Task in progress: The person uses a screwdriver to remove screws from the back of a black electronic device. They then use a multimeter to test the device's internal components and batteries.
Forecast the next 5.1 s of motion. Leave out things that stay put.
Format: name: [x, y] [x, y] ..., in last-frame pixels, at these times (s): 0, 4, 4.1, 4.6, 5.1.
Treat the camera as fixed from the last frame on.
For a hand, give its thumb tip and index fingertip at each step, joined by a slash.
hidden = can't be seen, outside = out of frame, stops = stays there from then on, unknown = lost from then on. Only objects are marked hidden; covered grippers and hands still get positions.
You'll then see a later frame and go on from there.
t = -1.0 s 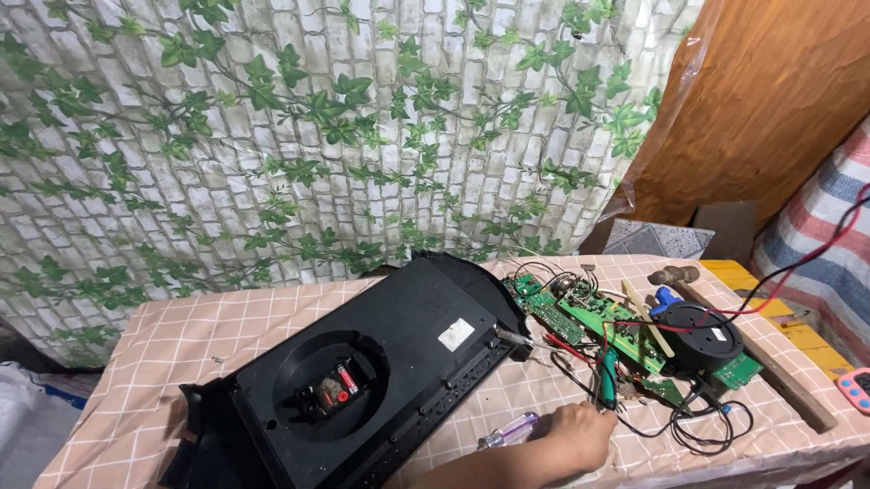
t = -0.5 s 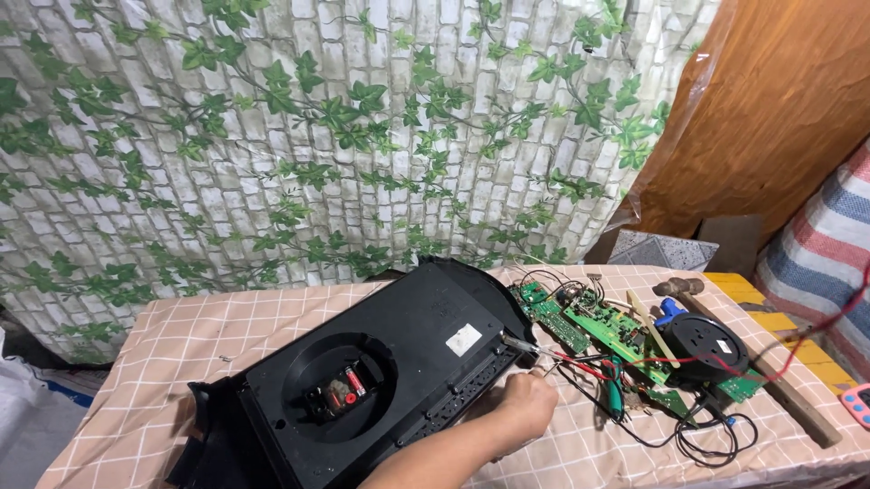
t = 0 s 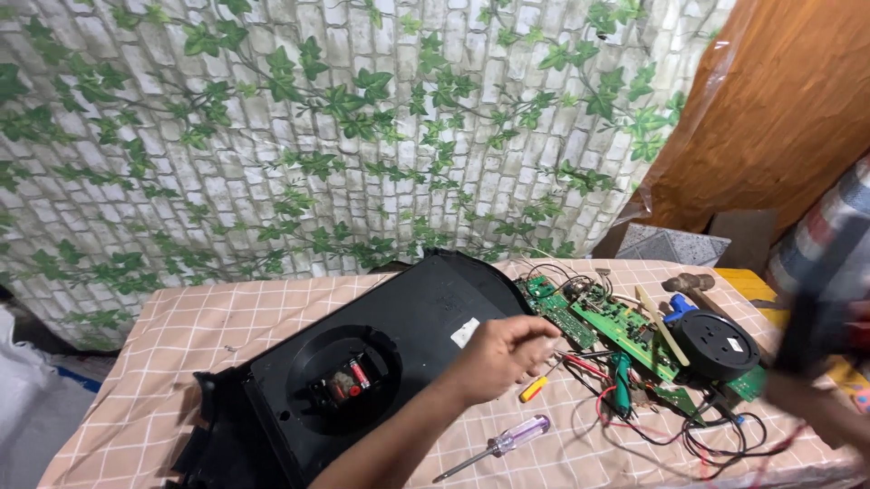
black digital multimeter: [820, 302] [214, 413] [217, 411] [347, 376] [434, 390]
red and black test probes with leads: [585, 367] [631, 441] [635, 439] [626, 401] [626, 419]
left hand: [551, 347]/[560, 342] [190, 436]/[202, 399] [192, 437]/[209, 399] [328, 390]/[342, 379] [418, 389]/[431, 377]
right hand: [718, 390]/[785, 280] [626, 449]/[629, 424] [634, 441]/[638, 415] [617, 414]/[625, 392] [445, 458]/[479, 373]

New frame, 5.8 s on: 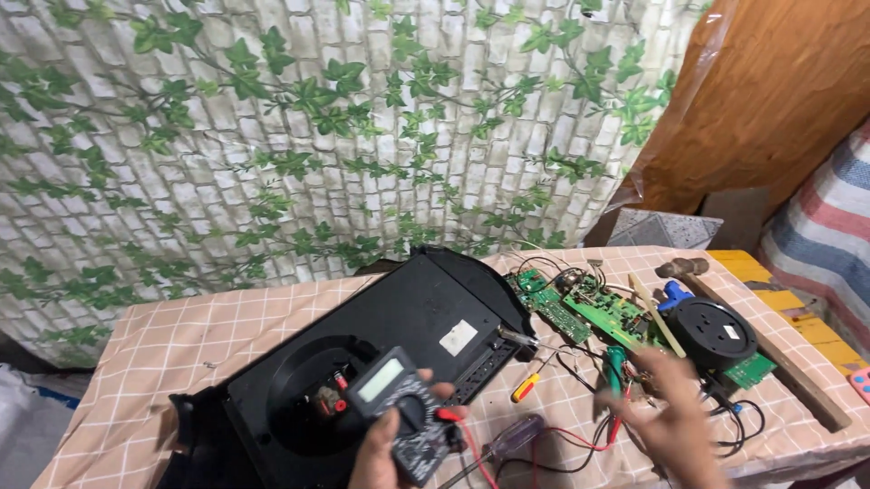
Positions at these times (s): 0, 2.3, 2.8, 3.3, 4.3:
black digital multimeter: [404, 413] hidden [296, 421] [256, 429] [117, 453]
red and black test probes with leads: [614, 421] [614, 421] [614, 421] [614, 421] [602, 367]
round black extension socket reel: [711, 333] [782, 339] stops
right hand: [609, 402]/[632, 345] [742, 333]/[801, 333] [771, 341]/[795, 326] [500, 476]/[502, 433] [595, 355]/[589, 354]

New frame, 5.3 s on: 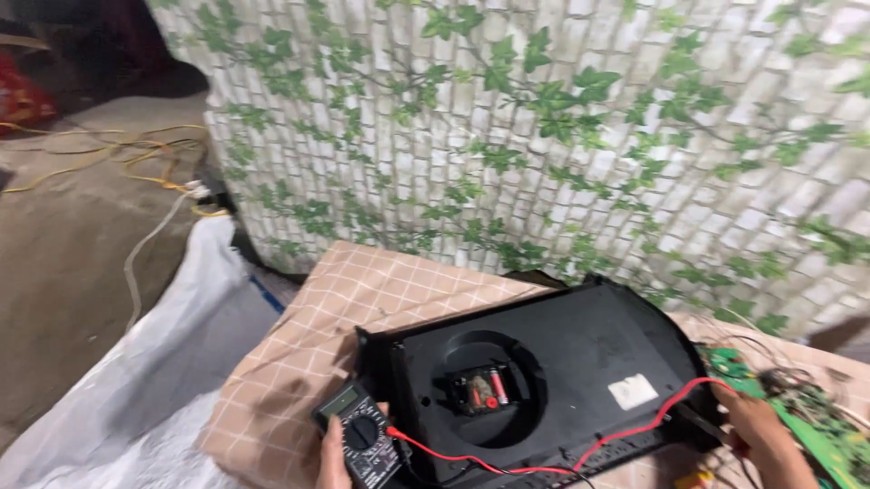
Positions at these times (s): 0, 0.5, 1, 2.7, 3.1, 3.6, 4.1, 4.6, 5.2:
black digital multimeter: [359, 432] [334, 429] [314, 426] [516, 401] [526, 410] [538, 414] [542, 378] [511, 369] [523, 391]
red and black test probes with leads: [734, 428] [716, 423] [706, 429] outside stops
right hand: [714, 380]/[714, 403] [699, 378]/[704, 384] [680, 404]/[695, 400] [525, 412]/[537, 418] [565, 449]/[570, 422] [540, 481]/[569, 420] [561, 429]/[570, 390] [539, 448]/[552, 399] [534, 452]/[548, 405]

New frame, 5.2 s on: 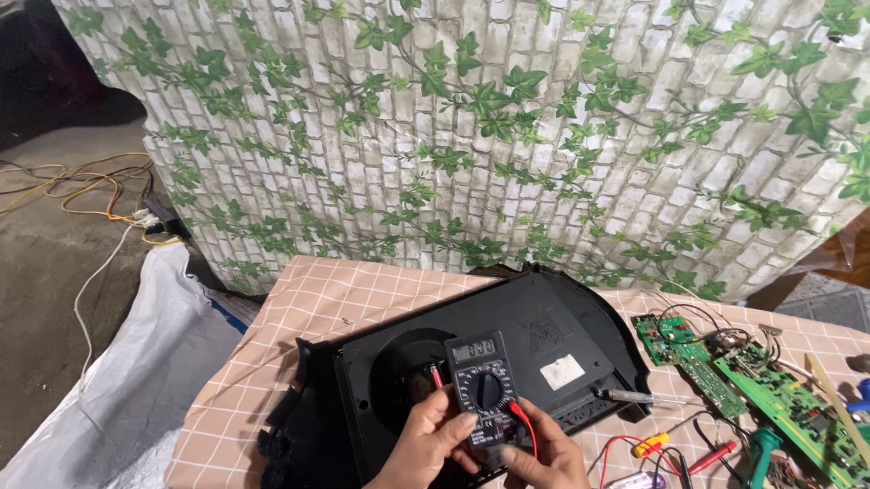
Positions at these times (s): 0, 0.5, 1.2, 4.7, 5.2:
black digital multimeter: [485, 390] [344, 327] [220, 340] [256, 484] outside
red and black test probes with leads: [700, 462] [700, 462] [773, 456] hidden [562, 467]
left hand: [477, 413]/[485, 390] [340, 367]/[348, 356] [228, 380]/[233, 361] outside outside/[260, 487]

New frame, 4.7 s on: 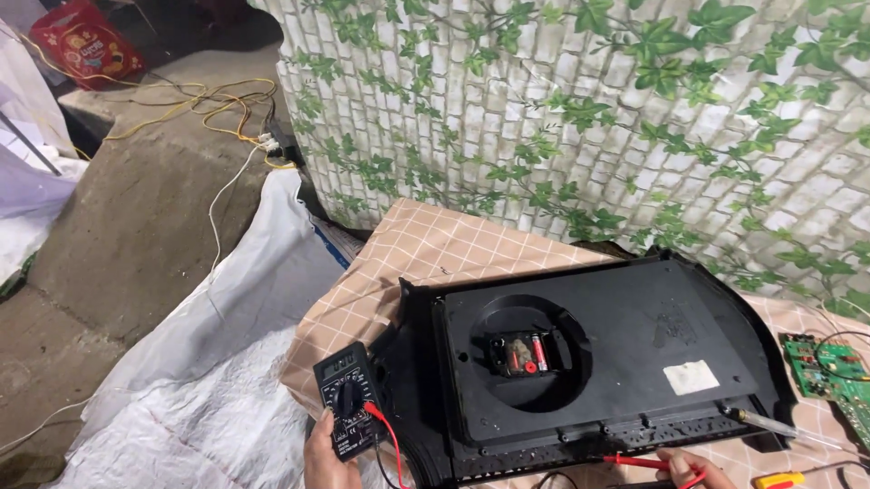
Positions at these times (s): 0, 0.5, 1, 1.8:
red and black test probes with leads: hidden [646, 468] [675, 463] [652, 465]
left hand: [328, 413]/[332, 408] [327, 419]/[352, 402] [323, 399]/[346, 394] [337, 392]/[359, 390]

